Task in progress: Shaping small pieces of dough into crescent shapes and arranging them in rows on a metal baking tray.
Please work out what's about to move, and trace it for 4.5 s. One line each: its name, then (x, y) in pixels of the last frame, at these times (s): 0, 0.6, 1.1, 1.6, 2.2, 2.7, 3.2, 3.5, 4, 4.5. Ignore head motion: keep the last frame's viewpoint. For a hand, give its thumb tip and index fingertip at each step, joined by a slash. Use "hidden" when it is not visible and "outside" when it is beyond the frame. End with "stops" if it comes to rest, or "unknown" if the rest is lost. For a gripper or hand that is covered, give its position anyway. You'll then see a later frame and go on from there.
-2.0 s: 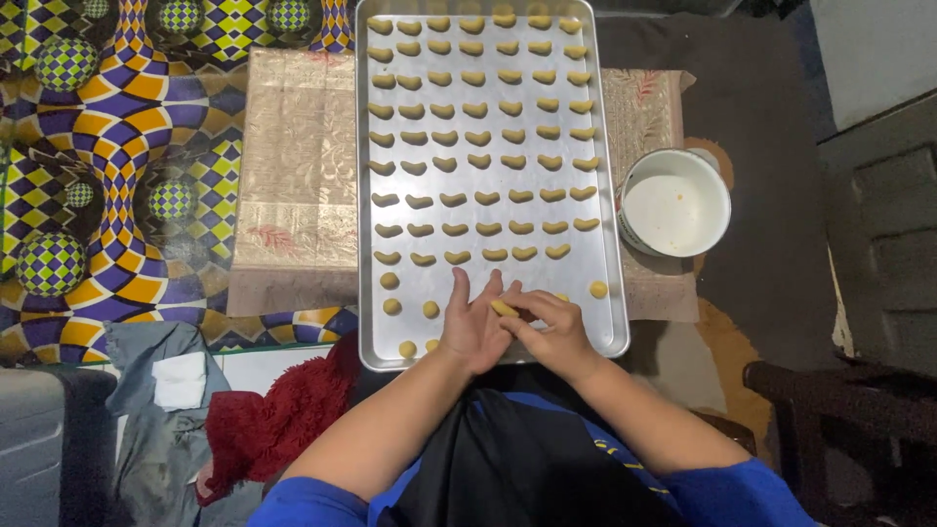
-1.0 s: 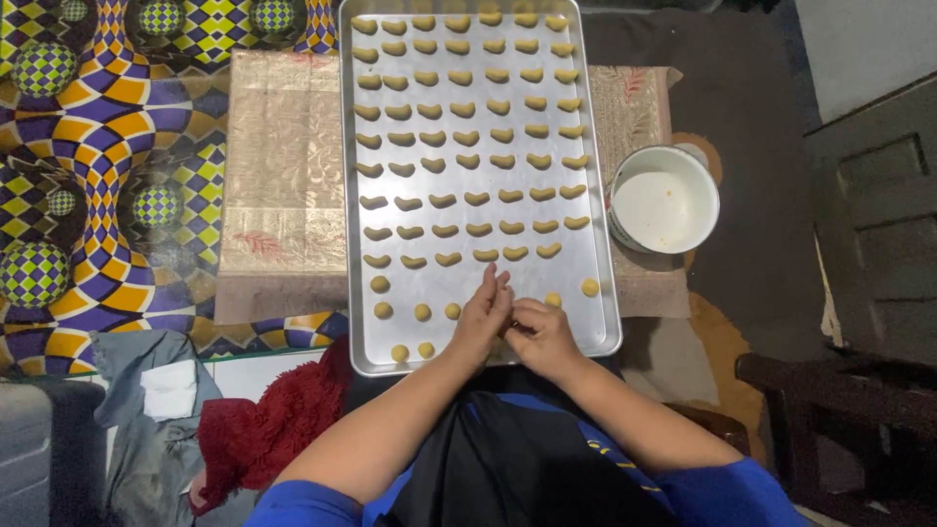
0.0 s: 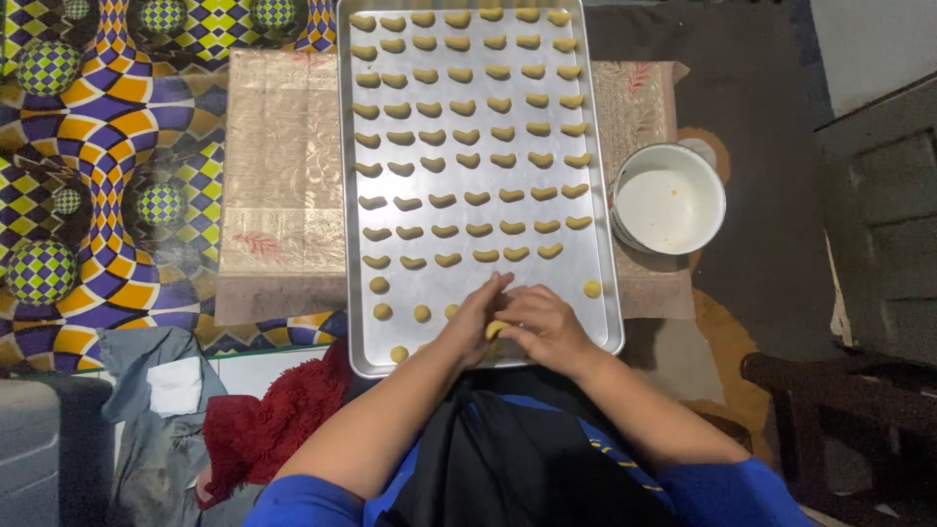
yellow dough piece: (495, 328) (486, 326) (485, 319) (534, 289) (582, 260) (578, 251) (577, 250) stops
left hand: (493, 272)/(510, 276) (470, 276)/(510, 278) (451, 282)/(483, 265) (497, 288)/(511, 291) (480, 279)/(490, 286) (474, 281)/(486, 287) (472, 283)/(484, 287) (466, 281)/(477, 284) (402, 284)/(416, 277) (368, 272)/(389, 265)
right hand: (496, 328)/(496, 319) (499, 328)/(498, 310) (484, 333)/(491, 321) (492, 337)/(491, 339) (599, 267)/(589, 259) (586, 262)/(586, 250) (580, 253)/(587, 249) (578, 251)/(582, 243) (583, 250)/(586, 243) (532, 288)/(534, 282)

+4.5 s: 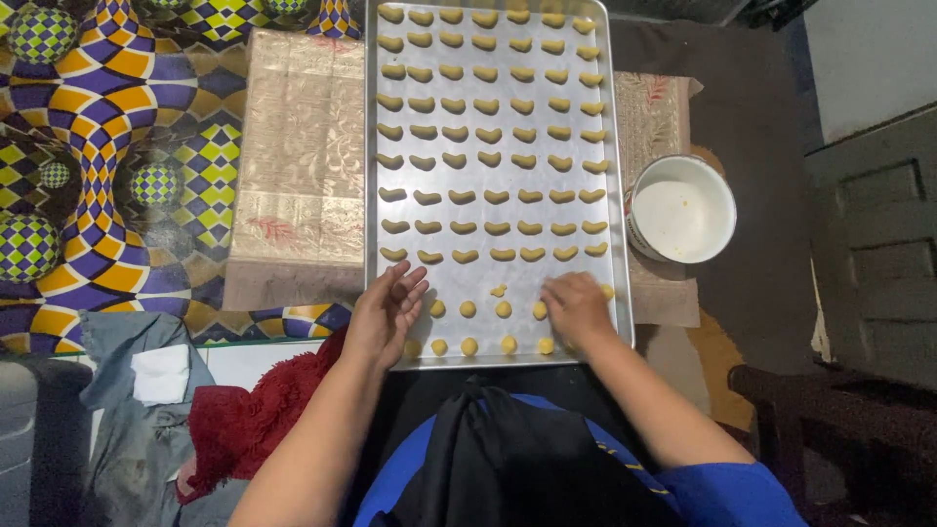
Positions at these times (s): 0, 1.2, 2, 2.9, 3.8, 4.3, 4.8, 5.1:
yellow dough piece: (395, 278) (395, 278) (401, 286) (385, 299) (421, 315) hidden hidden hidden
tiny dough scrap: (498, 291) (431, 281) (497, 290) (497, 288) (472, 308) stops
left hand: (390, 267)/(407, 260) (357, 252)/(367, 245) (377, 255)/(379, 254) (374, 256)/(395, 245) (376, 268)/(438, 261) (371, 277)/(453, 263) (380, 281)/(453, 270) (377, 277)/(453, 273)
right hand: (544, 291)/(546, 285) (424, 290)/(428, 276) (409, 293)/(403, 277) (508, 284)/(503, 277) (470, 274)/(474, 263) (405, 322)/(426, 244) (388, 384)/(414, 278) (422, 313)/(449, 234)

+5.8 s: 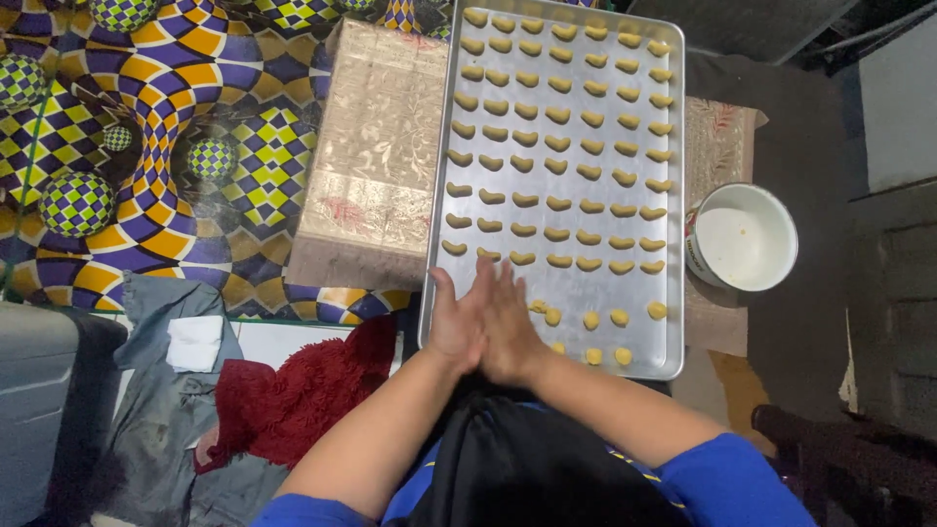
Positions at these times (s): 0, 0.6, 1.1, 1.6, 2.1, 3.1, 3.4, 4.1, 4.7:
left hand: (427, 265)/(500, 254) (450, 276)/(514, 269) (457, 272)/(518, 272) (441, 271)/(510, 261) (445, 260)/(509, 246) (442, 274)/(509, 265) (450, 267)/(511, 254) (436, 266)/(506, 255) (431, 266)/(512, 258)
right hand: (466, 362)/(487, 272) (487, 296)/(520, 237) (487, 297)/(518, 234) (476, 323)/(507, 242) (459, 348)/(489, 261) (460, 383)/(482, 279) (481, 332)/(509, 245) (467, 366)/(490, 272) (490, 329)/(516, 242)

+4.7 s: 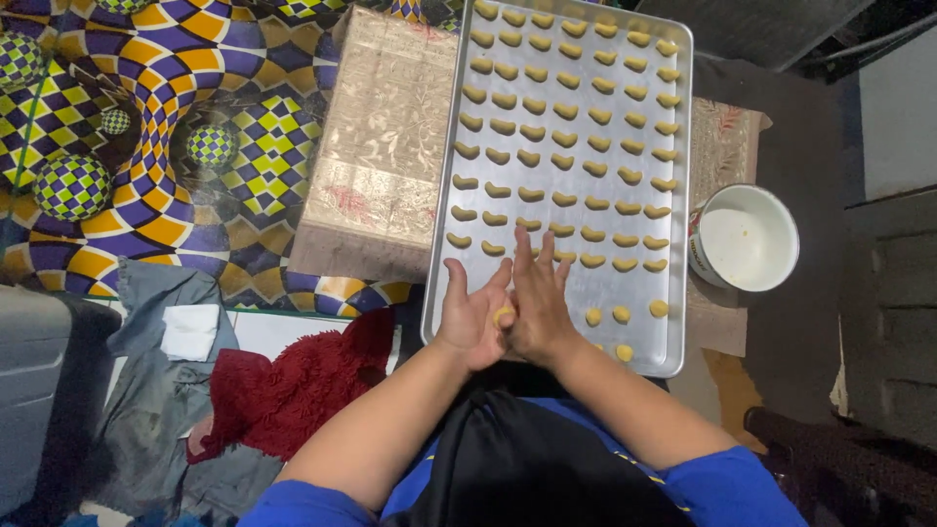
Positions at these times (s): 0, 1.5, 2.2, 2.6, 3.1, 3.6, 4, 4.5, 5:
yellow dough piece: (505, 315) hidden hidden hidden (497, 312) (495, 311) (498, 315) (542, 300) (581, 288)
left hand: (437, 257)/(517, 252) (453, 251)/(521, 234) (451, 267)/(500, 254) (450, 273)/(500, 259) (425, 262)/(514, 248) (427, 266)/(487, 258) (486, 259)/(493, 256) (487, 269)/(480, 261) (460, 257)/(453, 248)
right hand: (494, 321)/(521, 237) (471, 345)/(498, 263) (499, 320)/(531, 233) (488, 302)/(530, 230) (496, 305)/(527, 236) (493, 319)/(492, 299) (498, 316)/(492, 302) (496, 322)/(490, 310) (579, 294)/(585, 280)

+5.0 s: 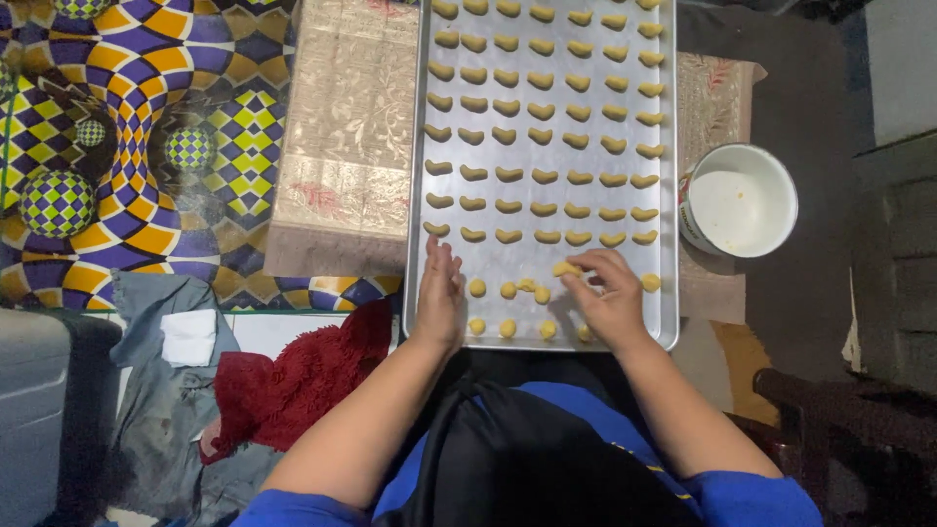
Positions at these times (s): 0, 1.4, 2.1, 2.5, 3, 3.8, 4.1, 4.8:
yellow dough piece: (565, 269) (639, 268) (634, 269) (614, 265) (526, 275) (427, 266) (437, 266) (438, 262)
left hand: (434, 249)/(431, 238) (469, 256)/(466, 255) (470, 260)/(471, 259) (396, 228)/(406, 223) (382, 224)/(392, 219) stops
right hand: (563, 276)/(569, 261) (630, 275)/(634, 266) (627, 276)/(630, 268) (608, 273)/(612, 265) (526, 284)/(529, 277) (438, 276)/(441, 261) (451, 269)/(444, 262) (444, 273)/(453, 266)

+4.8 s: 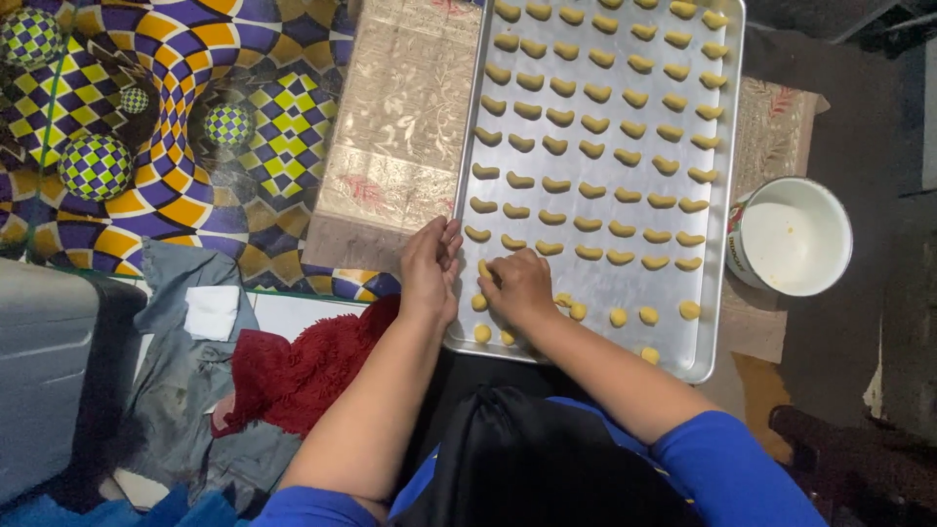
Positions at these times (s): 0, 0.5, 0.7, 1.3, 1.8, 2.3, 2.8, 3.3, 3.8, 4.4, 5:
left hand: (438, 221)/(445, 215) (438, 222)/(447, 216) (438, 223)/(447, 217) (443, 223)/(451, 218) (479, 247)/(522, 255) (457, 247)/(536, 238) (481, 299)/(544, 262) (468, 258)/(530, 256) (462, 257)/(529, 245) (485, 250)/(543, 242) (489, 375)/(511, 270)
right hand: (481, 278)/(490, 272) (472, 281)/(474, 271) (471, 281)/(474, 269) (500, 299)/(503, 284) (488, 303)/(489, 284) (492, 295)/(516, 229) (497, 294)/(533, 224) (473, 383)/(501, 276) (477, 378)/(503, 267) (507, 304)/(546, 234) (503, 332)/(544, 238)

